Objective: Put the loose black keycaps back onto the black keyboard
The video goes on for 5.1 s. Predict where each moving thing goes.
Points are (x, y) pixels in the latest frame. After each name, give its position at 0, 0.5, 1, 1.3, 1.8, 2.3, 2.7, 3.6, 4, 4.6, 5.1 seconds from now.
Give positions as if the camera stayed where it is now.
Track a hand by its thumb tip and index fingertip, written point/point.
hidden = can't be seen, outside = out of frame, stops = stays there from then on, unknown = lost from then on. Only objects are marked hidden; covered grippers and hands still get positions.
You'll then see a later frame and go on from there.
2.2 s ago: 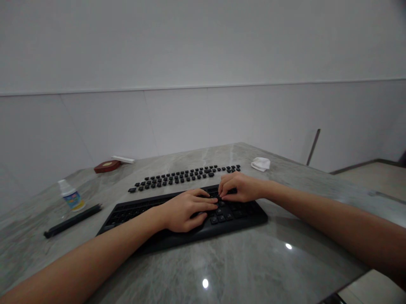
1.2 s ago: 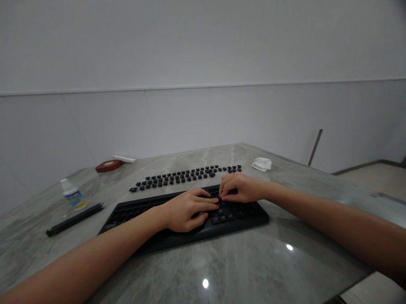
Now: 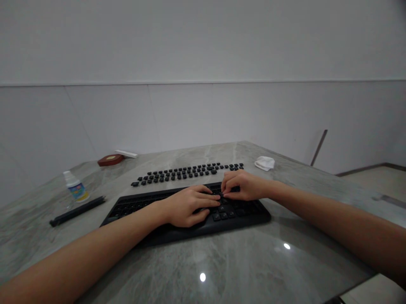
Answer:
left hand: (208, 212)/(223, 207) (208, 213)/(223, 207) (207, 213)/(223, 207) (208, 213)/(224, 208) (209, 214)/(226, 205) (211, 214)/(222, 198) (181, 223)/(191, 198) (124, 211)/(127, 201) (126, 207)/(124, 200) (123, 209)/(121, 204) (130, 209)/(129, 197)
right hand: (226, 196)/(228, 199) (225, 195)/(228, 198) (224, 195)/(228, 199) (225, 196)/(229, 199) (227, 199)/(231, 204) (223, 185)/(227, 192) (216, 201)/(209, 196) (237, 173)/(249, 183) (247, 163)/(250, 167) (233, 169)/(232, 169) (232, 172)/(231, 174)

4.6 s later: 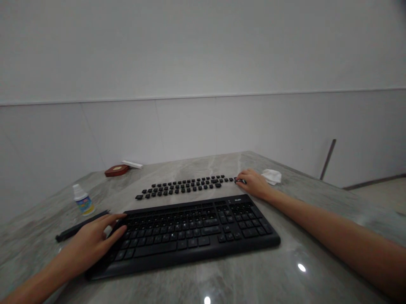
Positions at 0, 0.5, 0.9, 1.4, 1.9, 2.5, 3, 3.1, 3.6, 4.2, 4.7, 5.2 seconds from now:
black keycap: (237, 182) (236, 184) (237, 190) (234, 194) (238, 209) (236, 213) stops
left hand: (127, 225)/(125, 219) (134, 226)/(133, 212) (198, 271)/(200, 226) (224, 258)/(222, 218) (223, 256)/(230, 224) (223, 257)/(231, 224) (224, 257)/(231, 224) (224, 257)/(232, 224) (224, 258)/(231, 223) (232, 226)/(235, 215) (228, 223)/(233, 215) (227, 223)/(234, 216)
right hand: (238, 182)/(237, 182) (237, 185)/(236, 188) (236, 185)/(241, 189) (232, 193)/(236, 198) (236, 210)/(241, 211) (237, 214)/(237, 216) (237, 214)/(237, 216) (237, 214)/(237, 216) (240, 216)/(241, 221) (239, 213)/(243, 218) stops

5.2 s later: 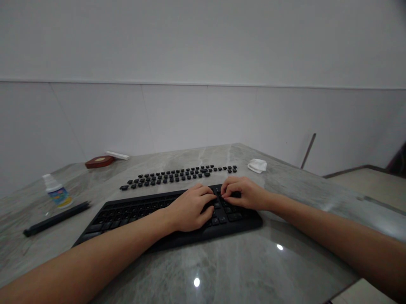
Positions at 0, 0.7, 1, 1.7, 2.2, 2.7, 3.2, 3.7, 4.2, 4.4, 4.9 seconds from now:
right hand: (226, 199)/(228, 203) (225, 198)/(224, 200) (223, 192)/(224, 193) (226, 198)/(223, 199) (225, 199)/(223, 201) (227, 201)/(230, 208) (224, 190)/(230, 199) (236, 173)/(230, 168) (232, 177)/(230, 178) (235, 177)/(229, 177) (235, 179)/(230, 182)

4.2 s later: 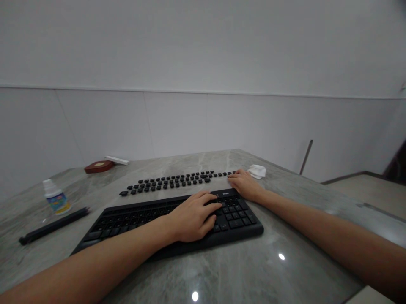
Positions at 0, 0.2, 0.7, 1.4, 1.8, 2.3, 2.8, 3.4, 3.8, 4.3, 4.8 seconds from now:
black keycap: (230, 178) (230, 180) (232, 184) (228, 199) (231, 201) (230, 202) (232, 202) (233, 202) (233, 203) (233, 203) (235, 206)
left hand: (215, 217)/(223, 207) (215, 217)/(223, 207) (215, 217)/(223, 206) (215, 217)/(223, 207) (214, 217)/(224, 207) (218, 219)/(228, 212) (217, 220)/(228, 213) (218, 220)/(229, 213) (217, 220)/(228, 213) (218, 220)/(230, 213) (218, 221)/(232, 214)
right hand: (231, 183)/(229, 184) (235, 183)/(228, 182) (235, 185)/(230, 187) (232, 202)/(229, 207) (232, 202)/(231, 206) (237, 205)/(232, 208) (233, 203)/(232, 207) (234, 203)/(232, 206) (233, 204)/(232, 206) (235, 204)/(233, 208) (236, 208)/(233, 215)

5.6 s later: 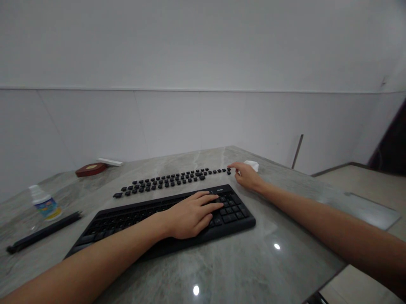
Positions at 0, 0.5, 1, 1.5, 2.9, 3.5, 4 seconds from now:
black keycap: (228, 173) (229, 176) (230, 180) (229, 196) (228, 197) (227, 197) (223, 201)
right hand: (237, 175)/(226, 170) (233, 179)/(226, 178) (231, 181)/(230, 181) (230, 198)/(232, 199) (229, 198)/(228, 200) (231, 200)/(233, 206) (228, 202)/(239, 209)

